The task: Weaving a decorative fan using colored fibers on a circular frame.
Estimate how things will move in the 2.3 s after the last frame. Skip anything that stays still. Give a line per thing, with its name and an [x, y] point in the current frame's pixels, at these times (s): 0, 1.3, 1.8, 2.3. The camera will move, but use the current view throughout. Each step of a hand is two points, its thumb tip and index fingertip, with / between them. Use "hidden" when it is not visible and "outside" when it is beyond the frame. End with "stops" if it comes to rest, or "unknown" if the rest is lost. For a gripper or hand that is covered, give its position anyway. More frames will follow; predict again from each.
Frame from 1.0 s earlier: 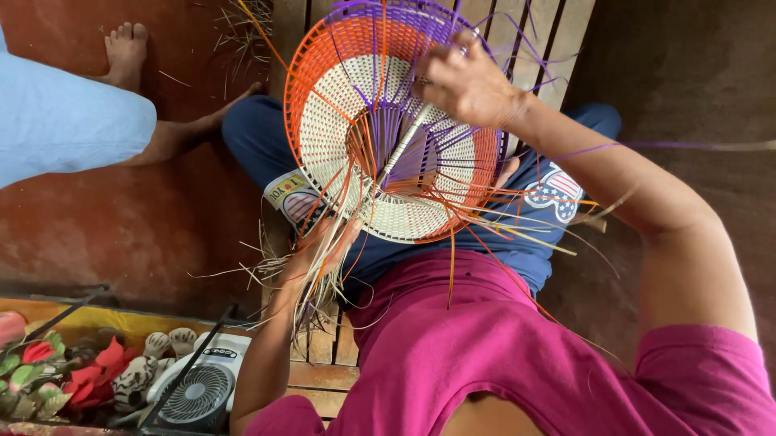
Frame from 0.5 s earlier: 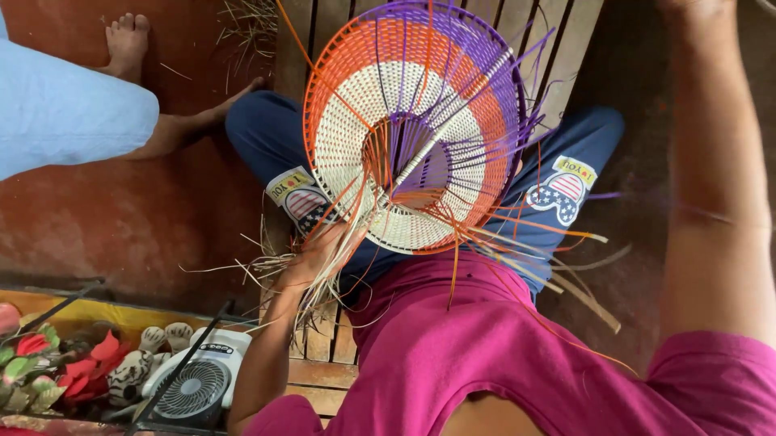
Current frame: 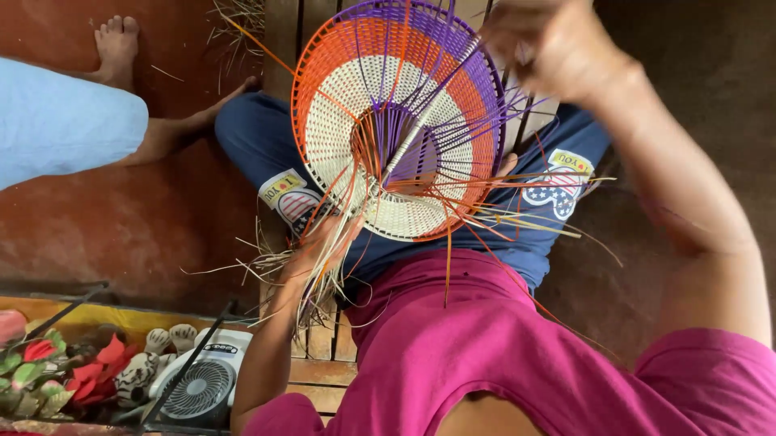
round woven fan on circular frame: [399, 122] [404, 132] [419, 128] [410, 124]
long purple fiber strand: [655, 206] [632, 223] [652, 197] [606, 160]
left hand: [347, 239]/[360, 224] [353, 239]/[364, 223] [368, 235]/[351, 247] [364, 232]/[352, 223]
right hand: [508, 44]/[489, 53] [412, 113]/[414, 117] [529, 24]/[491, 14] outside

